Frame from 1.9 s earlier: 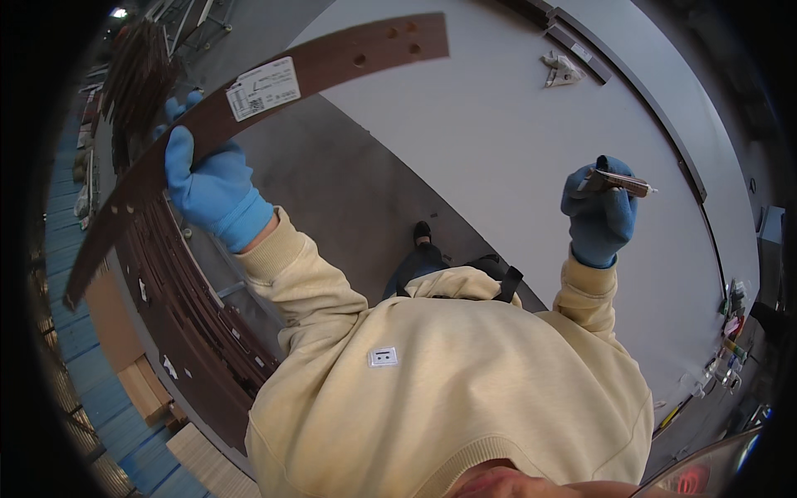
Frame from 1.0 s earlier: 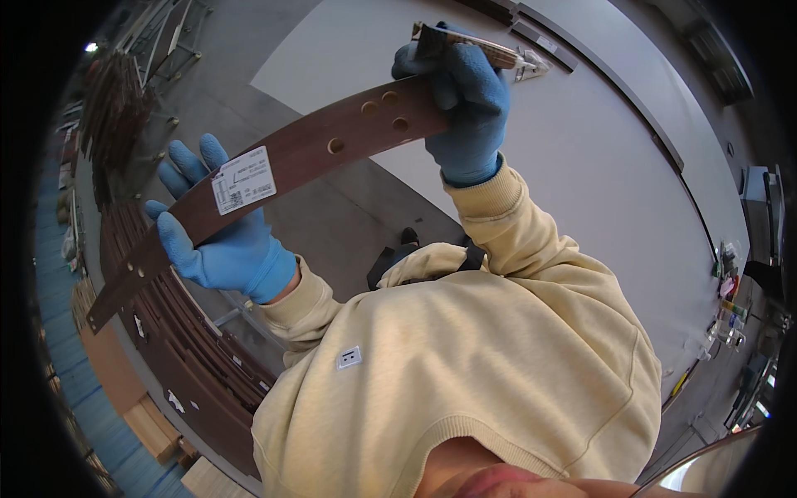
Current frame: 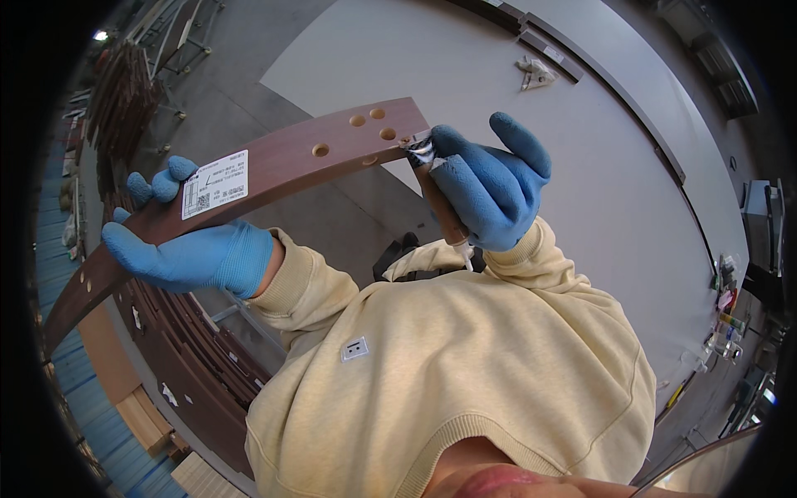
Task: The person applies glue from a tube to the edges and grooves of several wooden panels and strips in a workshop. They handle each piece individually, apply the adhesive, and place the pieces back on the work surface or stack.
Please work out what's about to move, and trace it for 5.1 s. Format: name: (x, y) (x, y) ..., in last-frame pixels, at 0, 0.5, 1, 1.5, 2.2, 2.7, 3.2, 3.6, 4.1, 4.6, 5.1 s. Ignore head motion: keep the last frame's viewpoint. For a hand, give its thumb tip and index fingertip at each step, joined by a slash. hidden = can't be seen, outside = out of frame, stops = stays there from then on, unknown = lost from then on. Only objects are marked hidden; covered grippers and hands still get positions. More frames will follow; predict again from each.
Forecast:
narrow brown wooden strip with drilled holes and label: (162, 219) (166, 213) (166, 214) (166, 207) (181, 237) (189, 231) (199, 218) (194, 208) (185, 207) (181, 210) (169, 223)
brown glue tube with white nozzle: (438, 199) (436, 178) (431, 182) (414, 188) (459, 115) (433, 113) (442, 135) (409, 156) (395, 165) (401, 159) (445, 127)
left hand: (108, 233)/(117, 207) (109, 228)/(105, 214) (107, 232)/(103, 215) (111, 216)/(105, 202) (114, 299)/(75, 300) (113, 276)/(70, 274) (136, 261)/(78, 270) (119, 242)/(91, 214) (108, 240)/(117, 182) (107, 229)/(83, 213) (93, 254)/(84, 246)
right hand: (424, 167)/(441, 163) (429, 150)/(427, 138) (430, 153)/(422, 138) (412, 166)/(406, 148) (422, 122)/(426, 104) (407, 119)/(409, 103) (409, 147)/(408, 126) (402, 144)/(399, 125) (390, 161)/(385, 130) (392, 159)/(388, 125) (411, 123)/(417, 108)

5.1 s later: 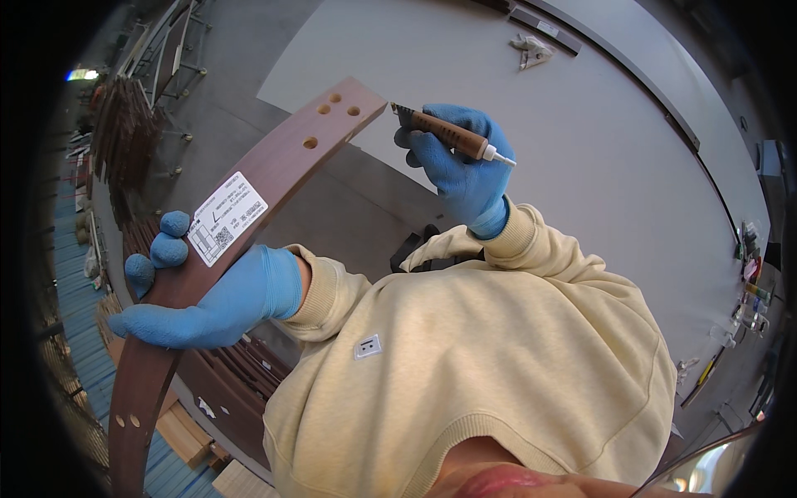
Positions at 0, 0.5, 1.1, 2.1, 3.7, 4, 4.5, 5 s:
narrow brown wooden strip with drilled holes and label: (187, 276) (179, 281) (176, 276) (179, 255) (584, 24) (612, 45) (618, 59) (606, 53)
brown glue tube with white nozzle: (448, 133) (419, 141) (407, 183) (399, 181) (611, 196) (627, 219) (622, 225) (619, 224)
left hand: (120, 323)/(109, 311) (116, 332)/(116, 297) (125, 300)/(91, 297) (126, 276)/(93, 268) (606, 35)/(607, 43) (630, 51)/(624, 62) (627, 54)/(611, 66) (620, 57)/(617, 62)
right hand: (412, 135)/(416, 117) (380, 144)/(374, 129) (401, 178)/(378, 153) (402, 179)/(376, 158) (599, 182)/(613, 180) (618, 203)/(625, 203) (619, 213)/(619, 211) (617, 212)/(617, 209)

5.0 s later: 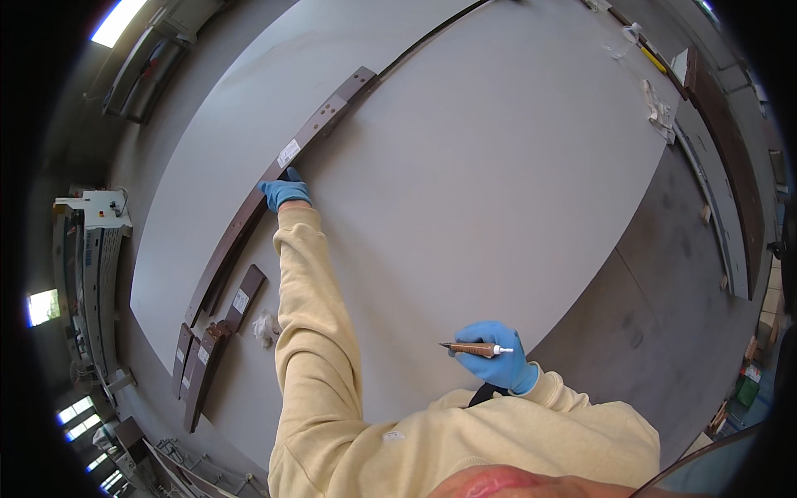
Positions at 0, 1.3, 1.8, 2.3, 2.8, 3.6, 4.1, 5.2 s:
brown glue tube with white nozzle: (474, 349) (563, 478) outside outside outside outside outside outside
left hand: (260, 178)/(269, 174) (513, 400)/(519, 394) outside outside (619, 482)/(624, 475) (637, 471)/(639, 458) (639, 473)/(638, 459) outside/(666, 490)
right hand: (460, 351)/(456, 344) (554, 482)/(556, 472) outside outside outside outside outside outside

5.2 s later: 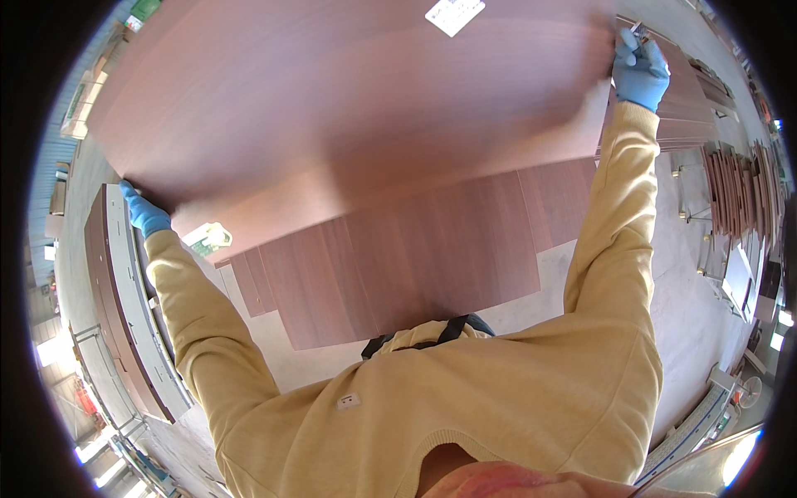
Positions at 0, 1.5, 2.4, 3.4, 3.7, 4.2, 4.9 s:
brown glue tube with white nozzle: (639, 34) (685, 97) (638, 233) (610, 282) (605, 267) (606, 247) (651, 224)
large brown wooden panel: (361, 75) (340, 96) (397, 281) (423, 254) (435, 231) (467, 199) (467, 199)
left hand: (117, 184)/(128, 182) (100, 250)/(107, 213) (252, 329)/(259, 317) (351, 272)/(351, 269) (370, 272)/(368, 269) (384, 306)/(381, 304) (492, 250)/(488, 250)
right hand: (646, 43)/(634, 31) (694, 95)/(692, 86) (632, 239)/(627, 230) (616, 273)/(616, 268) (607, 258)/(607, 251) (607, 241)/(602, 232) (651, 221)/(642, 215)

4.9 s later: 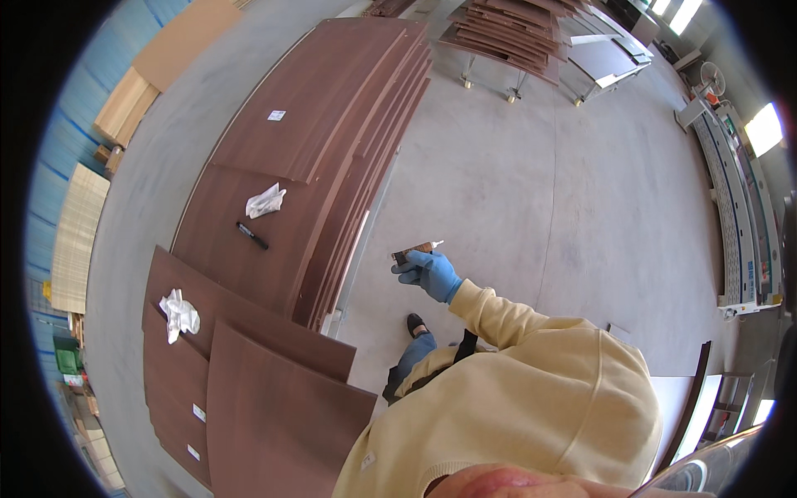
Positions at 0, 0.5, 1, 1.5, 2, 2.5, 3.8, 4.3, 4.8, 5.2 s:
brown glue tube with white nozzle: (416, 250) (438, 190) (497, 113) (518, 73) (555, 48) (559, 33) outside outside outside outside
left hand: (368, 388)/(369, 388) (386, 349)/(386, 350) (466, 163)/(462, 163) (505, 81)/(505, 80) (538, 60)/(539, 62) (540, 43)/(540, 45) outside outside outside outside
right hand: (409, 253)/(399, 256) (433, 189)/(422, 194) (494, 115)/(480, 120) (514, 73)/(507, 72) (553, 46)/(545, 47) (556, 31)/(550, 32) outside outside outside outside

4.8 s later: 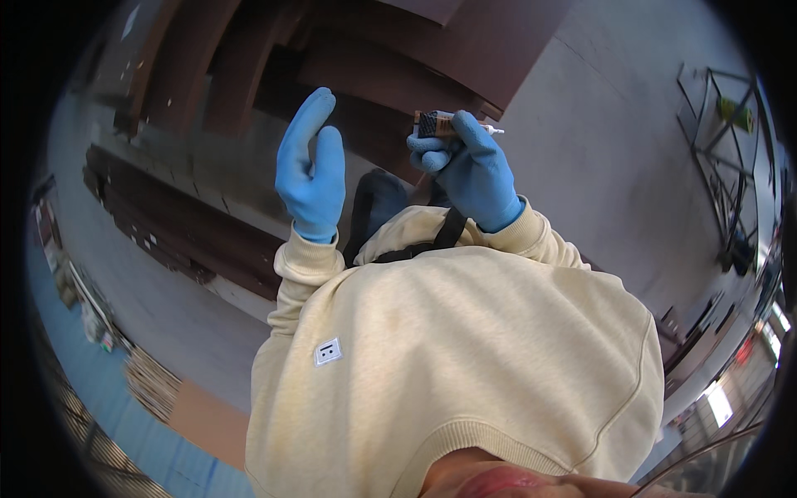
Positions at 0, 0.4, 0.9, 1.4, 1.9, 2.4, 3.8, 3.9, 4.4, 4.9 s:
brown glue tube with white nozzle: (451, 126) (444, 188) (409, 171) (409, 164) (411, 162) (430, 170) hidden hidden (445, 182) (429, 157)
left hand: (330, 130)/(325, 100) (377, 67)/(387, 56) (371, 58)/(379, 52) stops
right hand: (470, 114)/(436, 117) (431, 172)/(447, 161) (409, 160)/(416, 156) (410, 153)/(416, 147) (411, 154)/(417, 145) (428, 170)/(433, 156) (419, 154)/(418, 150) (419, 152)/(418, 148) (439, 168)/(448, 162) (430, 147)/(434, 151)

